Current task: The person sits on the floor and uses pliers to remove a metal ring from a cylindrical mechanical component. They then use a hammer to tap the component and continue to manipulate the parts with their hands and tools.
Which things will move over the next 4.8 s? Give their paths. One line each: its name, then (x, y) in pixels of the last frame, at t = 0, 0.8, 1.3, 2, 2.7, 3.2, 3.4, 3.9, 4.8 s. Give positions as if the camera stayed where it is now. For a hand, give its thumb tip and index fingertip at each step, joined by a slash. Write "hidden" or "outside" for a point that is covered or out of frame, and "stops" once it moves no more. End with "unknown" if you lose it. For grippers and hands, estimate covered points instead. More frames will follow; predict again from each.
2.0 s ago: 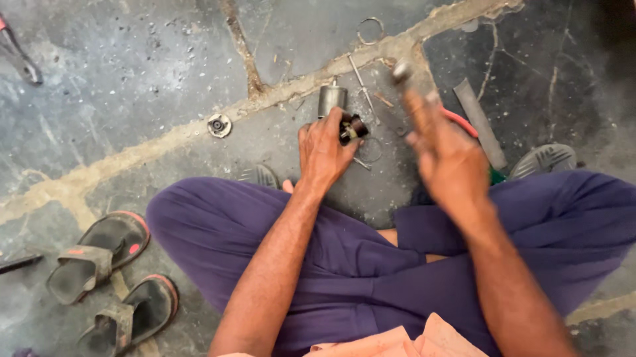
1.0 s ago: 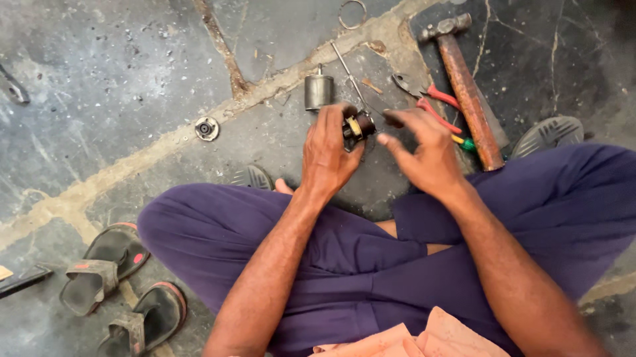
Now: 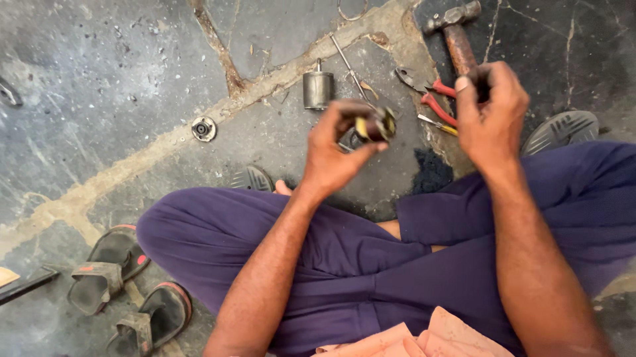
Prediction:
dark cylindrical component with yellow band: (373, 126) (367, 119) (367, 131) (366, 130) (364, 121) (371, 138) (378, 142) (369, 117) (368, 129)
left hand: (381, 145)/(367, 111) (361, 121)/(363, 112) (365, 135)/(360, 122) (373, 140)/(364, 122) (347, 120)/(364, 109) (356, 134)/(376, 128) (369, 142)/(378, 128) (360, 128)/(364, 106) (356, 119)/(365, 122)
right hand: (461, 80)/(471, 87) (402, 126)/(412, 102) (407, 131)/(413, 118) (404, 142)/(393, 121) (398, 132)/(414, 92) (409, 117)/(419, 85) (428, 103)/(434, 86) (399, 139)/(406, 118) (399, 130)/(405, 121)

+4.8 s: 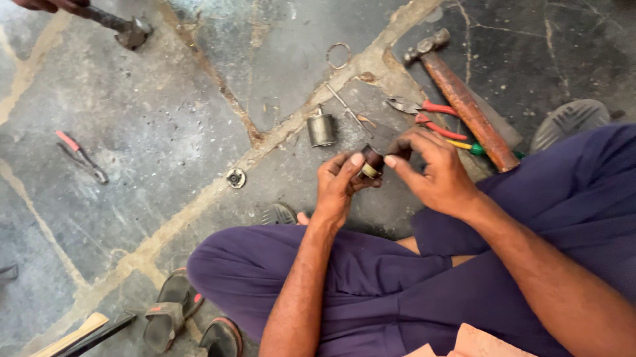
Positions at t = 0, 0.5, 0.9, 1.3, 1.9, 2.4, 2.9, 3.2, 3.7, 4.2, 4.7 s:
dark cylindrical component with yellow band: (370, 164) (379, 169) (371, 162) (379, 162) (347, 147) (365, 148) (350, 182) (354, 153) (361, 165) (372, 162) (388, 162)
left hand: (355, 158)/(369, 157) (366, 165)/(381, 161) (351, 156)/(370, 156) (370, 158)/(375, 150) (342, 150)/(341, 128) (370, 168)/(357, 121) (366, 196)/(361, 152) (376, 174)/(352, 146) (381, 181)/(357, 152) (383, 180)/(365, 146) (393, 182)/(385, 145)
right hand: (392, 162)/(397, 153) (399, 159)/(396, 154) (393, 162)/(396, 146) (396, 165)/(398, 151) (428, 120)/(433, 114) (421, 174)/(422, 146) (446, 255)/(478, 166) unknown

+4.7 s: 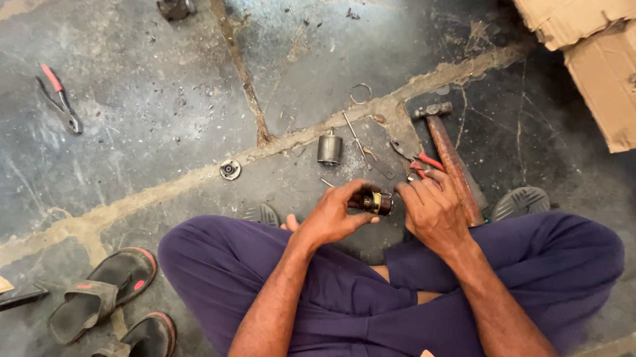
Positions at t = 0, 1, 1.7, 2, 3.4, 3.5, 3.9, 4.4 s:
dark cylindrical component with yellow band: (377, 202) (380, 192) (376, 196) (375, 197) (374, 184) (373, 183) (377, 186) (361, 176)
pliers with two red handles: (417, 163) (417, 163) (417, 163) (417, 163) (417, 163) (417, 163) (422, 178) (443, 167)
left hand: (377, 219)/(377, 189) (360, 189)/(385, 190) (354, 186)/(389, 202) (356, 187)/(390, 201) (379, 199)/(368, 173) (378, 199)/(365, 172) (388, 198)/(372, 179) (376, 185)/(354, 161)
right hand: (410, 196)/(401, 185) (399, 200)/(409, 171) (405, 198)/(404, 183) (397, 200)/(398, 191) (436, 190)/(447, 164) (432, 194)/(443, 163) (427, 189)/(440, 169) (437, 180)/(446, 158)

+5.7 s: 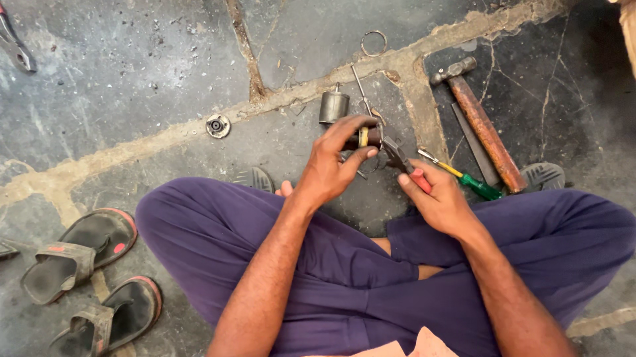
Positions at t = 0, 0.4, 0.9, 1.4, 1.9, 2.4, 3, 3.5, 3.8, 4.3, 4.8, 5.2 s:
dark cylindrical component with yellow band: (365, 137) (357, 135) (351, 127) (330, 116) (346, 129) (357, 132) (361, 138) (360, 135) (362, 132) (363, 133) (369, 140) (368, 135)
pliers with two red handles: (410, 171) (411, 173) (440, 153) (461, 166) (449, 157) (414, 160) (414, 159) (414, 158) (411, 158) (416, 157) (409, 175) (397, 177)
left hand: (373, 151)/(372, 120) (347, 156)/(366, 121) (348, 141)/(346, 108) (344, 126)/(322, 102) (351, 126)/(349, 123) (372, 149)/(348, 122) (375, 156)/(359, 125) (375, 152)/(356, 119) (376, 151)/(359, 115) (373, 153)/(360, 111) (377, 161)/(374, 116) (374, 155)/(373, 113)
right hand: (402, 177)/(400, 167) (400, 186)/(397, 182) (430, 158)/(440, 143) (449, 160)/(457, 138) (435, 160)/(445, 130) (407, 168)/(414, 132) (411, 172)/(408, 136) (410, 168)/(409, 140) (418, 172)/(407, 141) (431, 174)/(412, 139) (410, 181)/(405, 153) (394, 186)/(395, 163)

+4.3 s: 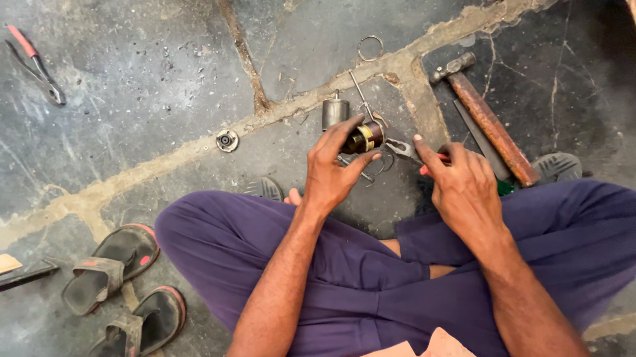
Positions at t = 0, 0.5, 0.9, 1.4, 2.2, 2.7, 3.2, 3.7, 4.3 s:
dark cylindrical component with yellow band: (366, 137) (371, 143) (369, 138) (361, 135) (340, 127) (343, 132) (347, 137) (351, 142) (347, 143)
pliers with two red handles: (419, 158) (415, 175) (403, 178) (402, 178) (424, 152) (409, 155) (400, 154) (401, 159) (395, 165)
left hand: (377, 155)/(360, 115) (381, 163)/(373, 119) (378, 157)/(373, 116) (371, 145)/(361, 117) (338, 127)/(336, 116) (351, 134)/(343, 114) (358, 139)/(360, 113) (359, 147)/(360, 123) (351, 145)/(358, 129)
right hand: (439, 173)/(417, 138) (419, 181)/(412, 153) (404, 187)/(403, 163) (407, 183)/(405, 164) (429, 164)/(432, 136) (426, 167)/(420, 130) (425, 167)/(410, 129) (421, 167)/(406, 137) (409, 170)/(403, 151)

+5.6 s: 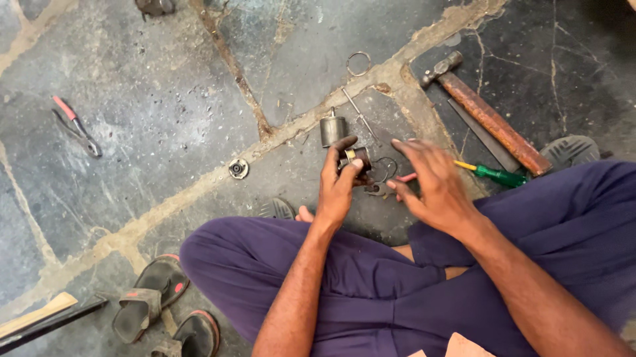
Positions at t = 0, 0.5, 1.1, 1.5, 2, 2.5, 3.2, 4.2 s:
dark cylindrical component with yellow band: (356, 161) (367, 167) (352, 163) (348, 167) (354, 169) stops
thin wire ring: (384, 170) (384, 170) (384, 170) (384, 170) (384, 170) (391, 192) (282, 236) (384, 166)
left hand: (356, 163)/(354, 140) (374, 174)/(369, 150) (365, 173)/(349, 149) (349, 182)/(348, 153) (428, 192)/(415, 161) (380, 213)/(381, 203) (287, 332)/(290, 305) (379, 176)/(378, 168)
right hand: (392, 186)/(398, 144) (405, 167)/(407, 162) (472, 124)/(476, 125) (468, 120)/(469, 117) (449, 127)/(441, 127) (465, 131)/(460, 133) (368, 224)/(355, 193) (442, 108)/(438, 99)

